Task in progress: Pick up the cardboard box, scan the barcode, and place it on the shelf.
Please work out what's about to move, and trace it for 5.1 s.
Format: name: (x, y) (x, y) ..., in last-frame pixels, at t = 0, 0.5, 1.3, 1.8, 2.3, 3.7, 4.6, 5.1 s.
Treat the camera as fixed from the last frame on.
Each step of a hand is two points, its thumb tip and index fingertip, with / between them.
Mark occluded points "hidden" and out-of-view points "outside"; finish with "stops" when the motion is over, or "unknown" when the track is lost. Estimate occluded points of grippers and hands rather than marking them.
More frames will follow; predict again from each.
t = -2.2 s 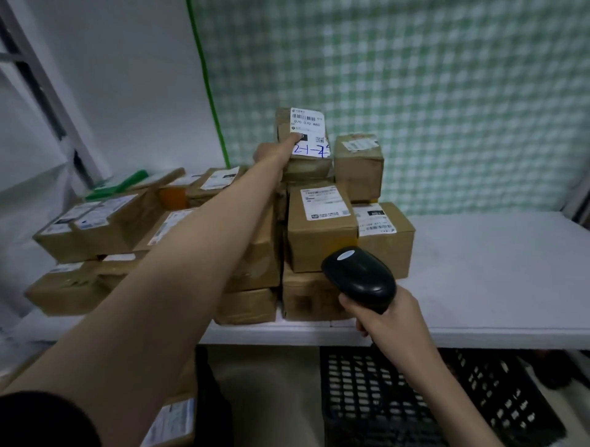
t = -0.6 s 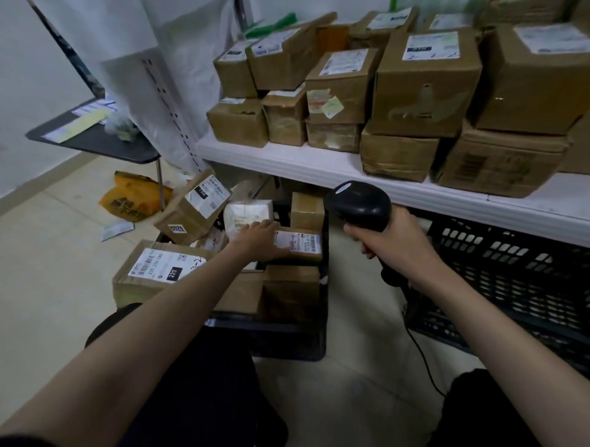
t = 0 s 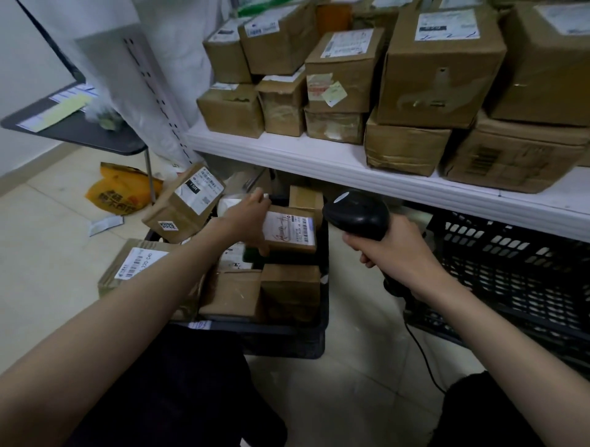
black barcode scanner: (360, 217) (364, 222) (406, 219) (423, 213) (423, 223) (499, 176) (533, 150) (502, 155)
cardboard box with green tape: (289, 230) (317, 212) (346, 225) (354, 218) (350, 217) (343, 8) outside outside
left hand: (268, 253)/(268, 202) (318, 247)/(287, 194) (333, 249)/(311, 215) (345, 252)/(318, 191) (346, 247)/(312, 182) (332, 76)/(272, 7) outside outside
right hand: (345, 234)/(354, 237) (339, 234)/(342, 218) (373, 229)/(378, 212) (392, 223)/(392, 217) (391, 233)/(391, 244) (466, 195)/(463, 200) (504, 176)/(535, 173) (475, 186)/(497, 181)

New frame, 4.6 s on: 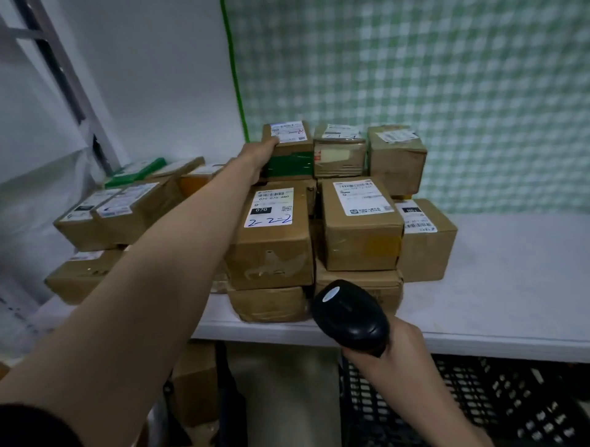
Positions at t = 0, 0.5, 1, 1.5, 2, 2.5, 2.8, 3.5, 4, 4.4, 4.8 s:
black barcode scanner: (351, 318) (325, 333) (235, 432) outside (224, 430) (224, 427) (239, 422) (240, 427) outside outside (239, 430)
flat cardboard box labeled 122: outside outside outside outside outside outside outside outside (164, 428) (167, 421) (158, 412)
left hand: (279, 135)/(274, 151) (239, 170)/(219, 155) (132, 361)/(109, 333) outside outside outside outside outside outside/(146, 441) outside/(150, 431) outside/(140, 422)
right hand: (339, 343)/(356, 345) (314, 366)/(326, 365) outside outside outside outside/(204, 445) (204, 436)/(212, 436) outside/(218, 429) outside outside outside

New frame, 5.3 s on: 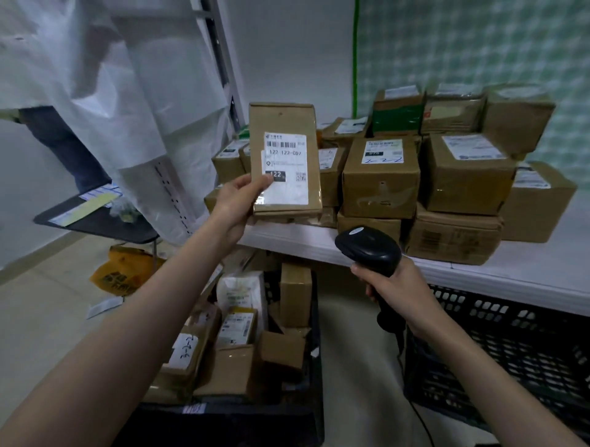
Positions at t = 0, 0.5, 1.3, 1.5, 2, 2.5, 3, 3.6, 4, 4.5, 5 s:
black barcode scanner: (371, 252) (389, 238) (394, 247) (380, 252) (313, 277) (279, 273) (273, 279) (282, 286) (307, 298) (326, 315) (344, 311)
flat cardboard box labeled 122: (285, 159) (330, 110) (348, 123) stops
cardboard box labeled 15H: (188, 287) (188, 287) (188, 287) (188, 287) (188, 287) (187, 279) (179, 279) (233, 278) (269, 291) (274, 318) (297, 313)
left hand: (272, 181)/(270, 179) (322, 114)/(313, 120) (328, 101)/(319, 116) (304, 127)/(289, 128) (224, 244)/(206, 234) (216, 307)/(173, 270) (197, 299)/(161, 277) (245, 311)/(204, 282) (275, 318)/(241, 305) (271, 345)/(264, 318) (296, 336)/(274, 295)
right hand: (352, 266)/(357, 266) (374, 256)/(382, 249) (383, 263)/(395, 265) (369, 270)/(381, 265) (304, 295)/(308, 292) (271, 291)/(277, 288) (265, 297)/(269, 290) (263, 300)/(267, 285) (289, 319)/(299, 298) (310, 340)/(313, 315) (327, 330)/(329, 310)

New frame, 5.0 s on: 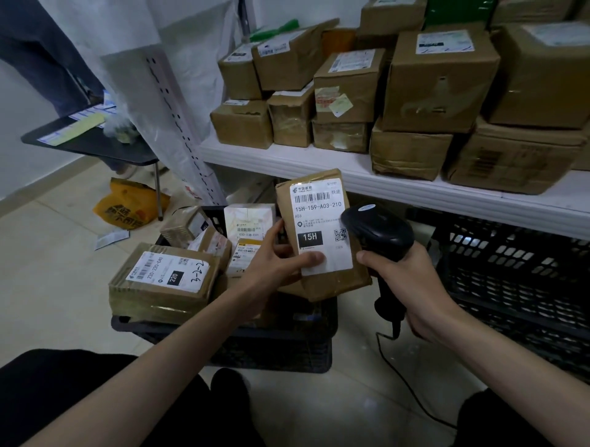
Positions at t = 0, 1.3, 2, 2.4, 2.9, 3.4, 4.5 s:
black barcode scanner: (380, 233) (413, 223) (419, 207) (437, 163) (416, 142) (415, 145) (400, 157)
cardboard box labeled 15H: (323, 234) (318, 220) (315, 207) (289, 119) outside outside (345, 0)
left hand: (321, 258)/(293, 219) (326, 243)/(282, 200) (320, 226)/(279, 197) (277, 124)/(272, 128) outside outside (324, 46)/(307, 25)
right hand: (358, 253)/(362, 232) (383, 239)/(382, 250) (391, 223)/(390, 230) (405, 180)/(404, 178) (392, 163)/(393, 168) (395, 166)/(403, 157) (384, 180)/(394, 181)

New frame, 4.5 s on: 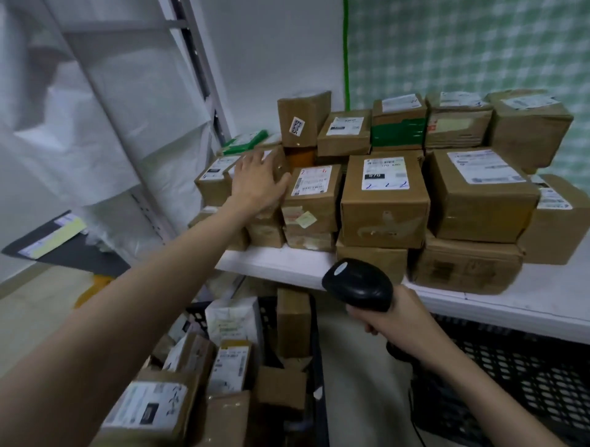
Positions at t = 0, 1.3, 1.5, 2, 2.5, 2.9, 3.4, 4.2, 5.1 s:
black barcode scanner: (360, 286) (242, 357) (244, 362) (233, 373) (235, 371) (246, 334) (310, 296) (333, 297) (336, 314)
taped cardboard box labeled 220, marked 3-2-2: (146, 409) (146, 409) (146, 409) (133, 426) (128, 426) (160, 380) (259, 326) (266, 299) (268, 303)
left hand: (287, 172)/(272, 152) (159, 440)/(162, 360) outside/(162, 361) (120, 430)/(70, 413) (106, 432)/(106, 431) (131, 366)/(124, 344) (240, 307)/(246, 306) (256, 305)/(233, 282) (263, 308)/(232, 276)
right hand: (349, 309)/(357, 310) (240, 386)/(243, 375) (240, 389)/(244, 382) (233, 402)/(236, 396) (234, 399)/(238, 394) (228, 361)/(233, 341) (289, 319)/(297, 302) (315, 318)/(317, 308) (316, 333)/(316, 338)

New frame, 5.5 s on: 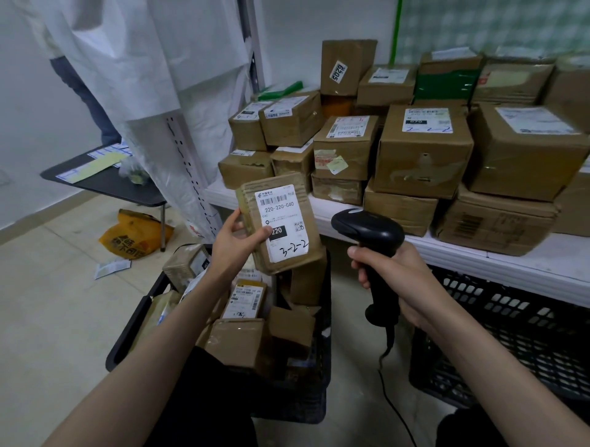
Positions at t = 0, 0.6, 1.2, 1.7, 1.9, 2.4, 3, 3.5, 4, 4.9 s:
black barcode scanner: (372, 234) (356, 209) (335, 200) (334, 211) (333, 215) (344, 218) (346, 218) (349, 217) (359, 251) (323, 250)
taped cardboard box labeled 220, marked 3-2-2: (280, 223) (247, 150) (265, 58) (278, 69) (272, 69) (276, 67) (303, 66) (297, 71) (297, 71) hidden
left hand: (273, 226)/(243, 206) (225, 150)/(213, 147) (249, 38)/(247, 55) (293, 52)/(255, 54) (304, 80)/(243, 61) (301, 70)/(245, 49) (320, 76)/(274, 51) (306, 97)/(279, 70) (267, 198)/(247, 186) (257, 273)/(260, 243)
right hand: (350, 250)/(349, 256) (338, 229)/(338, 229) (324, 218)/(329, 218) (325, 228)/(332, 230) (324, 233)/(332, 235) (330, 238)/(336, 225) unknown

